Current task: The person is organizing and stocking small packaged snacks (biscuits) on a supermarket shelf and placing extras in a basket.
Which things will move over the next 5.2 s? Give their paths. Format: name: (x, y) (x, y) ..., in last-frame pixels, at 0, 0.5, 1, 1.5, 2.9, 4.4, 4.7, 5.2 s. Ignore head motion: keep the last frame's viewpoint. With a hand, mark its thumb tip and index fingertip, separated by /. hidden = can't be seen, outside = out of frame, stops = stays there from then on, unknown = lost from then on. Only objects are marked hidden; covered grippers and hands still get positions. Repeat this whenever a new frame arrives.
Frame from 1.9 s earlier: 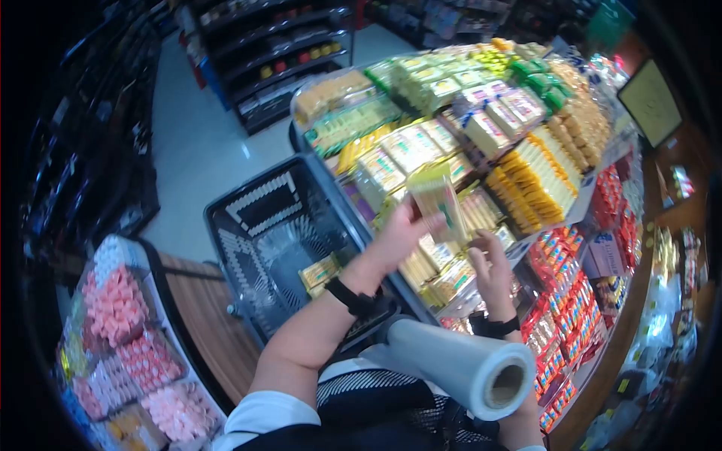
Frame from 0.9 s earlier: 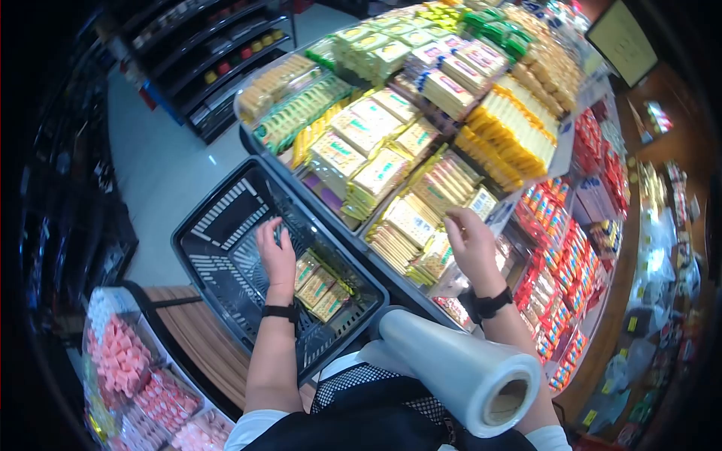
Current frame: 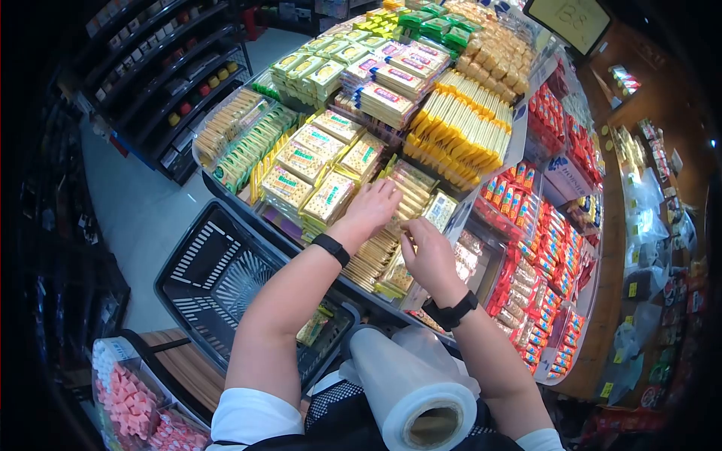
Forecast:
yellow cracker pack stack: (387, 214) (384, 218) (381, 227) (247, 286) (267, 286) hidden hidden hidden
yellow cracker pack stack: hidden hidden hidden (385, 222) (404, 194) (272, 289) (265, 296) (265, 296)
yellow cracker pack stack: hidden hidden hidden (414, 189) (414, 189) (414, 189) (414, 189) (394, 183)
left hand: (387, 208)/(392, 199) (374, 223)/(381, 209) (386, 247)/(377, 215) (248, 288)/(233, 278) (387, 196)/(394, 184) (273, 285)/(271, 280) (265, 286)/(255, 276) (274, 313)/(267, 300)
right hand: (403, 238)/(405, 230) (401, 240)/(406, 212) (393, 263)/(396, 229) (408, 253)/(409, 233) (404, 237)/(407, 222) (411, 251)/(414, 236) (398, 252)/(400, 235) (391, 176)/(392, 166)

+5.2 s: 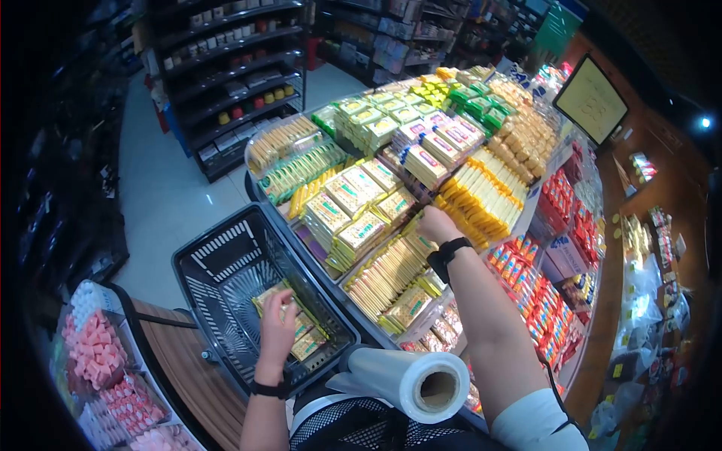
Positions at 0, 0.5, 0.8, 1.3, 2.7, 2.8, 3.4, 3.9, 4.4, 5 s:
yellow cracker pack stack: (420, 231) (421, 243) (421, 241) (294, 260) (259, 283) stops
yellow cracker pack: hidden hidden hidden hidden (417, 228) (419, 231) (425, 241) (380, 277) (360, 284) (374, 273)
yellow cracker pack: hidden hidden hidden hidden hidden hidden hidden (438, 280) (435, 283) (412, 252)
left hand: (292, 306)/(288, 292) (289, 353)/(287, 344) (310, 307)/(308, 296) (296, 271)/(287, 250) (287, 273)/(283, 261) (291, 292)/(287, 280) (297, 315)/(297, 307) (385, 279)/(386, 261) (366, 286)/(370, 269) (375, 268)/(384, 259)
right hand: (419, 224)/(421, 217) (424, 240)/(428, 234) (421, 245)/(427, 234) (418, 284)/(422, 273) (418, 232)/(428, 225) (420, 233)/(428, 229) (431, 236)/(437, 235) (424, 261)/(425, 247) (444, 286)/(432, 274) (432, 268)/(432, 259)

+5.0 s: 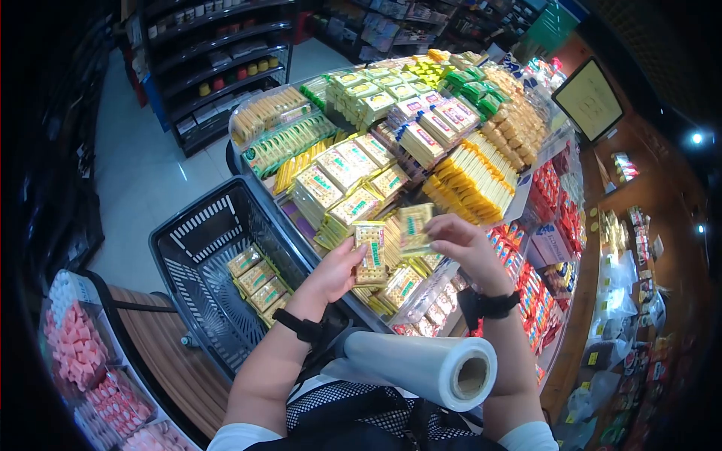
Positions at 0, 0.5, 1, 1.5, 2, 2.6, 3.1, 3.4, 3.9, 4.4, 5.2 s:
yellow cracker pack: (370, 251) (366, 249) (363, 268) (302, 260) (251, 256) (251, 254) (243, 260) stops
yellow cracker pack: (414, 229) (389, 235) (369, 264) (304, 257) (251, 255) (251, 254) (243, 260) stops
yellow cracker pack stack: hidden (400, 289) (400, 289) (400, 289) (400, 289) (400, 289) (400, 289) (402, 282) (378, 252) (276, 270) (310, 313)
left hand: (366, 246)/(374, 236) (353, 233)/(369, 230) (360, 242)/(372, 252) (282, 250)/(293, 231) (249, 254)/(248, 246) (245, 259)/(237, 250) (400, 283)/(392, 270) (403, 292)/(393, 275) (377, 257)/(380, 244) (278, 287)/(277, 260) (324, 254)/(325, 243)
right hand: (433, 247)/(433, 237) (422, 252)/(411, 241) (384, 239)/(374, 220) (394, 247)/(394, 225) (423, 273)/(425, 266) (419, 262)/(420, 257) (430, 257)/(429, 250) (425, 254)/(425, 247) (425, 251)/(427, 244) (423, 260)/(427, 255) (432, 253)/(432, 247)

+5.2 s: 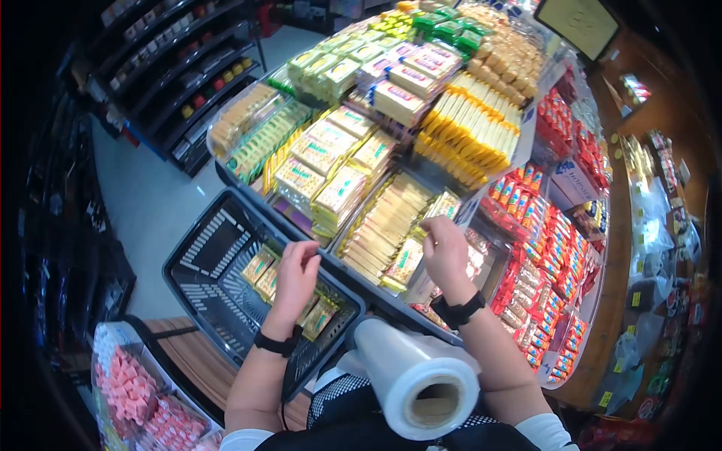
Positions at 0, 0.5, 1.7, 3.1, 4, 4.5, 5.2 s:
yellow cracker pack: (442, 210) (440, 209) (373, 223) (341, 268) (310, 310) (284, 301) (284, 301)
yellow cracker pack: hidden hidden (406, 200) (347, 263) (310, 310) (284, 301) (284, 301)
yellow cracker pack: hidden hidden hidden hidden hidden (423, 232) (436, 217)
left hand: (318, 258)/(317, 246) (438, 210)/(427, 205) (366, 228)/(372, 210) (342, 272)/(342, 250) (311, 316)/(305, 299) (382, 249)/(380, 234) (433, 234)/(425, 216)
right hand: (429, 232)/(427, 227) (428, 250)/(427, 245) (422, 219)/(427, 218) (365, 265)/(379, 243) (416, 245)/(418, 238) (437, 229)/(434, 220) (453, 231)/(450, 224)

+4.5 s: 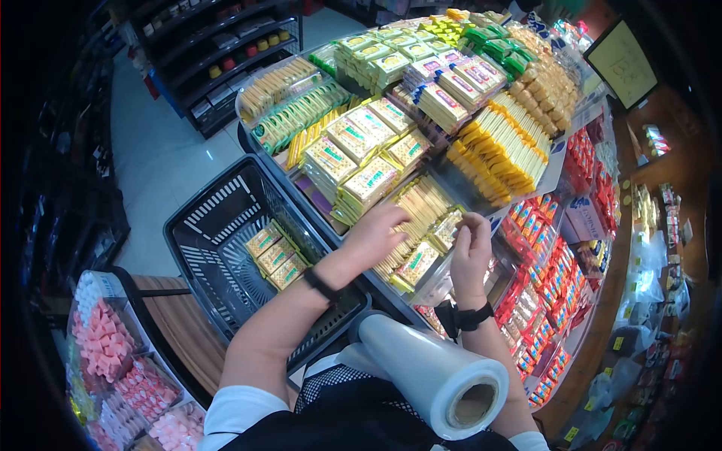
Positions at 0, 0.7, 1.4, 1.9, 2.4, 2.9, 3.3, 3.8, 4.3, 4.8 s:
yellow cracker pack: (449, 228) (456, 218) (463, 210) (409, 198) (386, 226) (378, 267) (283, 264) (285, 262) (279, 259) (273, 256)
yellow cracker pack: hidden hidden (466, 211) (433, 205) (422, 217) (384, 261) (285, 262) (286, 262) (279, 259) (273, 256)
left hand: (404, 236)/(406, 221) (449, 234)/(444, 215) (459, 230)/(452, 219) (408, 202)/(419, 194) (376, 217)/(397, 212) (389, 269)/(399, 259) (290, 270)/(294, 257) (289, 274)/(276, 255) (296, 256)/(285, 236) (428, 261)/(444, 247)
right hand: (463, 228)/(461, 218) (476, 233)/(476, 226) (476, 231)/(477, 224) (433, 226)/(437, 215) (444, 230)/(438, 213) (395, 244)/(391, 222) (436, 255)/(437, 245) (435, 256)/(433, 248) (452, 244)/(450, 234) (474, 240)/(473, 227)

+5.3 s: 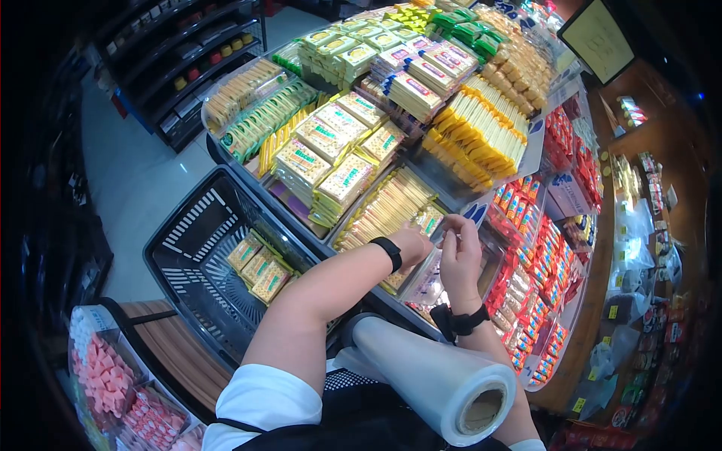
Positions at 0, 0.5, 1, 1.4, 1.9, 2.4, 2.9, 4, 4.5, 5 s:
yellow cracker pack stack: (406, 262) (403, 230) (371, 250) (256, 252) (263, 271) (257, 266) (257, 266) (257, 266) (257, 266) hidden
yellow cracker pack: hidden hidden hidden hidden (426, 229) (426, 229) (432, 218) (443, 190) (444, 185) (403, 203)
yellow cracker pack: hidden hidden hidden hidden hidden hidden hidden (446, 190) (453, 180) (465, 183)
left hand: (402, 271)/(419, 252) (405, 232)/(400, 208) (358, 252)/(358, 240) (254, 269)/(245, 249) (258, 276)/(252, 268) (327, 225)/(327, 215) (431, 238)/(437, 229) (438, 213)/(439, 197) (431, 221)/(439, 182) (400, 220)/(389, 188)
right hand: (450, 234)/(447, 222) (435, 229)/(446, 208) (394, 250)/(402, 215) (416, 256)/(424, 226) (417, 253)/(420, 234) (450, 218)/(450, 206) (451, 220)/(448, 206) (454, 214)/(455, 202) (440, 187)/(436, 181) (463, 208)/(456, 183)

